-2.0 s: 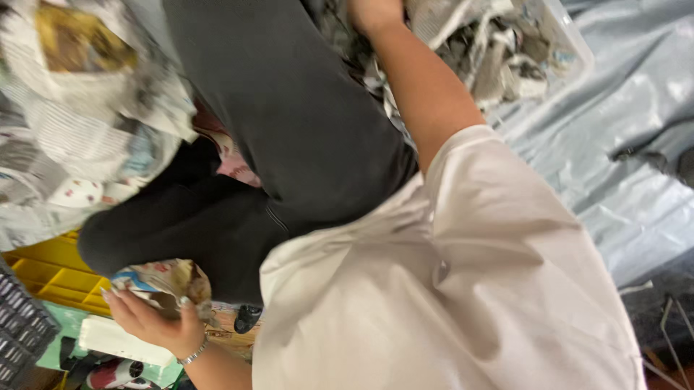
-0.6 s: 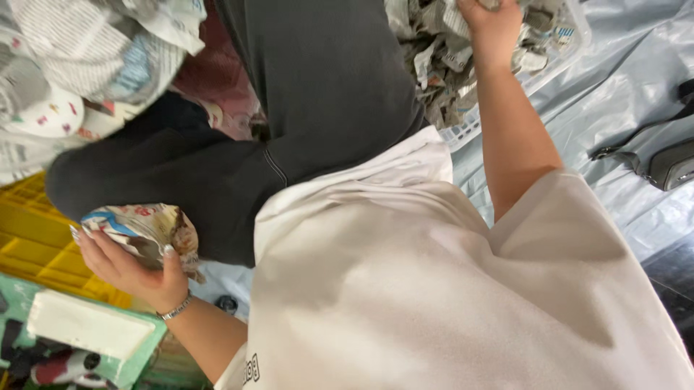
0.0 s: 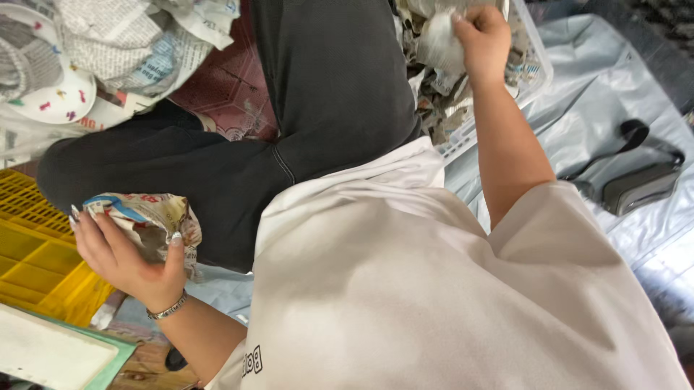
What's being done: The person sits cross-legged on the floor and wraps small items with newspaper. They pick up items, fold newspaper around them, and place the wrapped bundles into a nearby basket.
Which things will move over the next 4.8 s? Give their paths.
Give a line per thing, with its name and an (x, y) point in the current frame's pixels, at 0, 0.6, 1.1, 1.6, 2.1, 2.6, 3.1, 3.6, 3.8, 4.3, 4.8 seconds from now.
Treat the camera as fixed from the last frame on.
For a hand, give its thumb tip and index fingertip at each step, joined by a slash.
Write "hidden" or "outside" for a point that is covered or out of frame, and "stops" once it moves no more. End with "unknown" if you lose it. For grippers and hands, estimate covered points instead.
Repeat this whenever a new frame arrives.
white ceramic cup with blue pattern: (143, 232) (153, 235) (163, 239) (173, 236) (180, 237) (183, 240) (179, 241) (177, 241) (178, 240) (175, 237) (184, 239)
crumpled newspaper wrapper with red and blue print: (146, 222) (155, 227) (168, 231) (176, 227) (183, 229) (184, 232) (180, 231) (177, 231) (178, 230) (169, 227) (185, 231)
newspaper piece with blue headline: (439, 41) (478, 68) (464, 129) (468, 126) (463, 84) (456, 12) (335, 126) (357, 138) (312, 166) (215, 212) (280, 212)
left hand: (179, 236)/(98, 213) (186, 239)/(112, 218) (196, 237)/(125, 219) (207, 233)/(141, 217) (213, 236)/(147, 222) (217, 240)/(153, 226) (217, 239)/(148, 225) (213, 236)/(144, 223) (218, 238)/(150, 221) stops
right hand: (454, 16)/(464, 22) (491, 21)/(503, 19) (439, 92)/(454, 87) (437, 101)/(445, 82) (421, 49)/(422, 37) outside (353, 113)/(329, 57) (354, 103)/(345, 82) (308, 129)/(296, 124) (231, 195)/(176, 143) (250, 168)/(233, 160)

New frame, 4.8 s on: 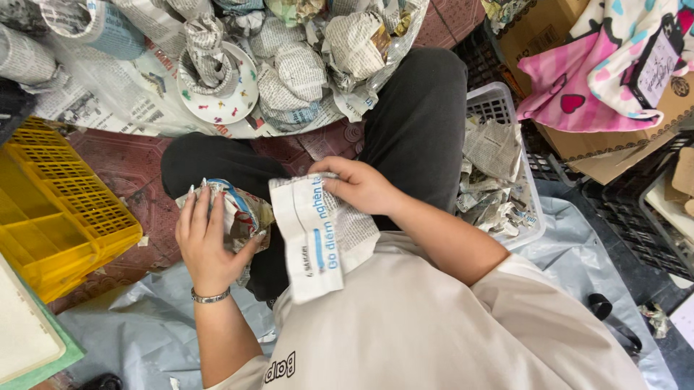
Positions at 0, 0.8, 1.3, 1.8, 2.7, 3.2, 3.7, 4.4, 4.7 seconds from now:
crumpled newspaper wrapper with red and blue print: (235, 211) (242, 188) hidden hidden hidden hidden hidden hidden hidden
newspaper piece with blue headline: (322, 233) (219, 250) (206, 251) (215, 228) (232, 205) (217, 216) (236, 202) (249, 199) (250, 210)
left hand: (257, 232)/(220, 192) (217, 223)/(201, 200) (216, 223)/(199, 204) (189, 257)/(199, 229) (233, 226)/(201, 205) (216, 245)/(178, 245) (233, 223)/(191, 196) (233, 239)/(210, 190) (224, 231)/(245, 184)
right hand: (321, 188)/(309, 177) (213, 257)/(206, 241) (254, 284)/(203, 271) (259, 254)/(202, 234) (276, 260)/(221, 189) (255, 235)/(224, 184) (253, 216)/(240, 169) (275, 157)/(253, 150) (266, 181)/(245, 170)

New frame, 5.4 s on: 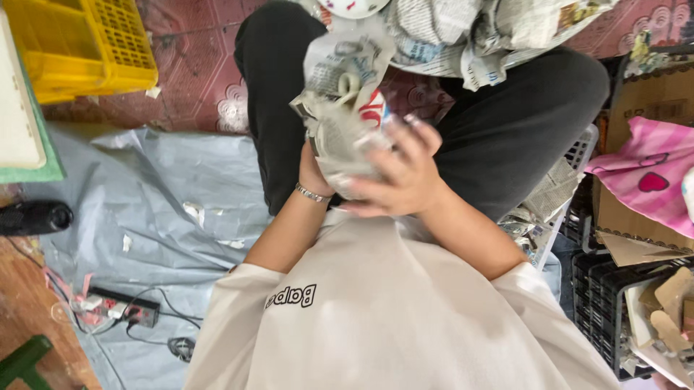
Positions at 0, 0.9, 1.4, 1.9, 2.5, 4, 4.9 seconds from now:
crumpled newspaper wrapper with red and blue print: (363, 87) (351, 76) (369, 79) (383, 124) (379, 112) (381, 105) (377, 103)
newspaper piece with blue headline: (342, 146) (338, 148) (350, 153) (356, 163) (359, 161) (351, 152) (343, 143)
left hand: (332, 121)/(350, 102) (311, 133)/(343, 113) (317, 137)/(351, 113) (327, 133)/(364, 113) (333, 127)/(363, 118) (330, 121)/(361, 112) (316, 119)/(352, 105)
right hand: (337, 210)/(339, 177) (354, 160)/(343, 133) (362, 133)/(395, 96) (382, 145)/(371, 118) (385, 135)/(385, 137) (355, 177)/(359, 141) (363, 171)/(360, 157)

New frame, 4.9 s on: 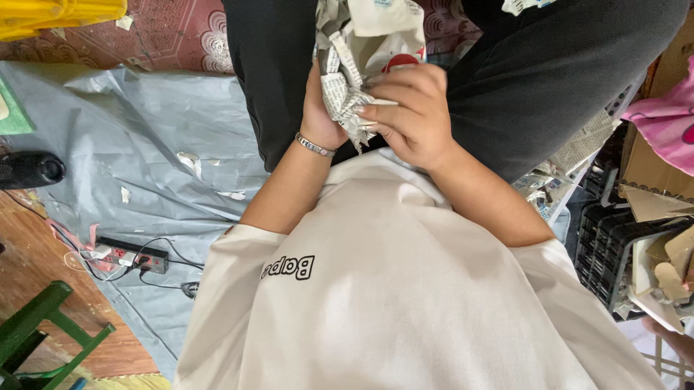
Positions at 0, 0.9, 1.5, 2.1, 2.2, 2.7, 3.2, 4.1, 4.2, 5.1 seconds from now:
white ceramic cup with blue pattern: hidden (387, 64) (381, 98) outside outside outside stops
crumpled newspaper wrapper with red and blue print: (388, 38) (432, 62) outside outside outside outside outside (592, 161) (513, 175) (551, 176)
newspaper piece with blue headline: (345, 92) (360, 103) (316, 101) (209, 94) (195, 91) (132, 98) (129, 107) (562, 173) (522, 170) hidden
left hand: (312, 59)/(357, 41) (324, 53)/(370, 41) (342, 96)/(344, 87) (158, 64)/(179, 48) (143, 75)/(162, 52) (120, 77)/(141, 47) (153, 22)/outside (514, 190)/(555, 163) (525, 188)/(551, 176) (537, 155)/(537, 157)
right hand: (369, 128)/(366, 111) (442, 34)/(421, 8) (371, 52)/(371, 28) outside outside outside outside (555, 175)/(565, 165) (488, 179)/(486, 173) (494, 114)/(514, 109)

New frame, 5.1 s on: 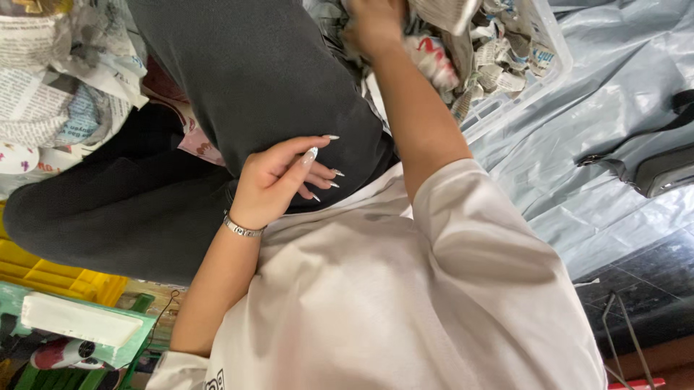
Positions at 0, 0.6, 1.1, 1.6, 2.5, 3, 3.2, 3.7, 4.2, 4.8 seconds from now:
crumpled newspaper wrapper with red and blue print: (425, 63) (443, 50) (476, 67) stops
folded newspaper sheet with green patch: hidden hidden hidden (415, 43) (387, 42) (308, 204) (262, 220) (217, 213) (212, 185) (212, 206)
left hand: (308, 155)/(325, 140) (308, 150)/(327, 136) (316, 171)/(338, 157) (306, 176)/(328, 159) (304, 183)/(325, 160) (310, 268)/(236, 224) (229, 314)/(174, 238) (163, 317)/(154, 236) (167, 240)/(189, 215) (174, 242)/(179, 237)
right hand: (351, 31)/outside (382, 29)/(396, 5) (392, 31)/outside (346, 9)/(359, 3) (376, 39)/(377, 23) (289, 249)/(297, 214) (247, 242)/(234, 222) (214, 261)/(200, 245) (223, 239)/(216, 233) (189, 244)/(167, 237)

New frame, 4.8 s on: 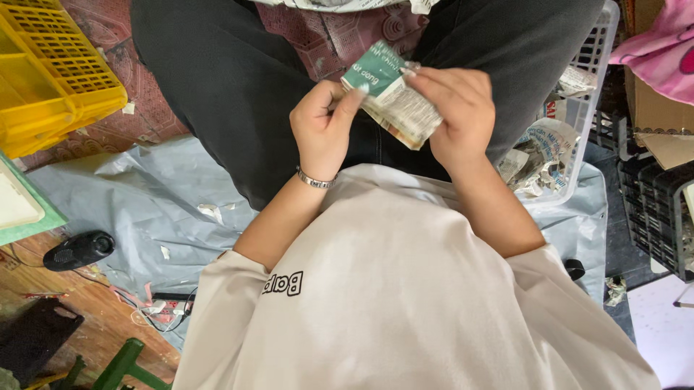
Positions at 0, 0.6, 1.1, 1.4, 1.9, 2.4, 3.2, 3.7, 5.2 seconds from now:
folded newspaper sheet with green patch: (393, 94) (401, 109) (386, 53) (380, 90) (395, 95) (256, 105) (214, 84) (142, 31) (174, 11)
left hand: (363, 91)/(353, 92) (372, 107)/(368, 80) (345, 92)/(331, 71) (356, 106)/(324, 84) (319, 144)/(325, 124) (230, 226)/(248, 215) (213, 148)/(213, 133) (222, 27)/outside (226, 60)/(111, 8)
right hand: (416, 97)/(413, 78) (426, 96)/(423, 98) (474, 71)/(453, 59) (434, 94)/(438, 97) (485, 43)/(462, 44) (287, 1)/outside outside outside outside

